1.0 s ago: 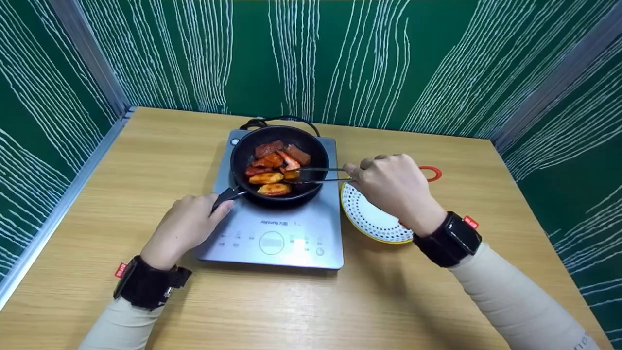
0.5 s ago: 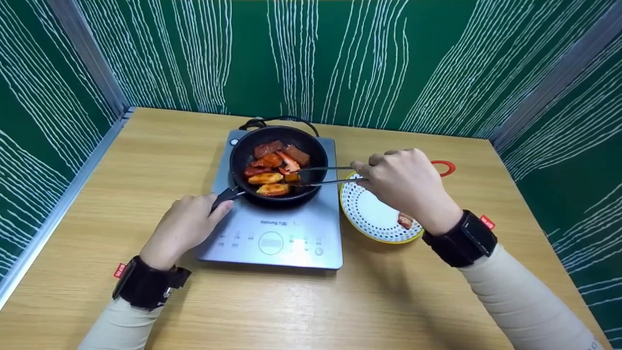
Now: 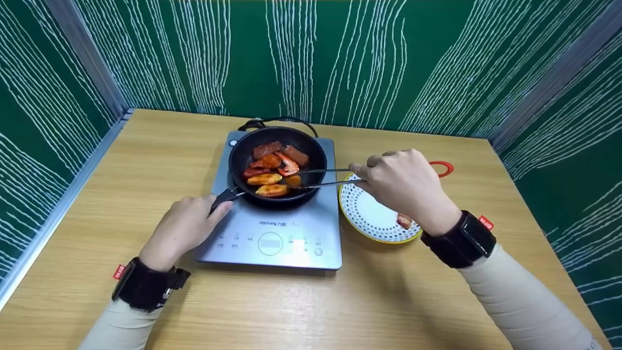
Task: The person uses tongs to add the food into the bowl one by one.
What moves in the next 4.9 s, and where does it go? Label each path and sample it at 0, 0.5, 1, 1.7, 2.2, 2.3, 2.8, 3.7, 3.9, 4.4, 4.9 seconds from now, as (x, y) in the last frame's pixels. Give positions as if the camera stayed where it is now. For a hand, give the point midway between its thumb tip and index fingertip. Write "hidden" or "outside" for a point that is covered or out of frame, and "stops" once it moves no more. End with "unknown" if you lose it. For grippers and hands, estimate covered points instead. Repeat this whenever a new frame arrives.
metal tongs with red handle: (365, 175) (403, 171) (482, 218) (491, 233) (490, 232) (488, 232) (477, 224) (394, 161) (381, 157) (367, 152) (364, 155)
small striped pork belly piece: (404, 221) (404, 221) (404, 221) (406, 217) (403, 216) (401, 215) (388, 204) (312, 162) (308, 164) (306, 169) (307, 173)
right hand: (369, 177) (401, 173) (475, 219) (485, 235) (483, 233) (481, 232) (471, 225) (394, 164) (382, 161) (370, 159) (372, 163)

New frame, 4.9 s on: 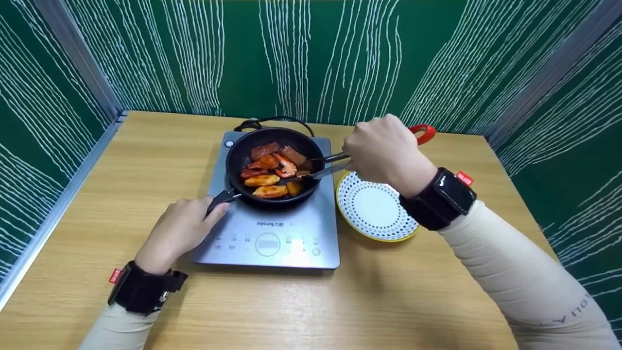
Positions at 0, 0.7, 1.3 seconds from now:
metal tongs with red handle: (360, 153) (406, 163) (428, 198)
right hand: (368, 160) (401, 164) (431, 193)

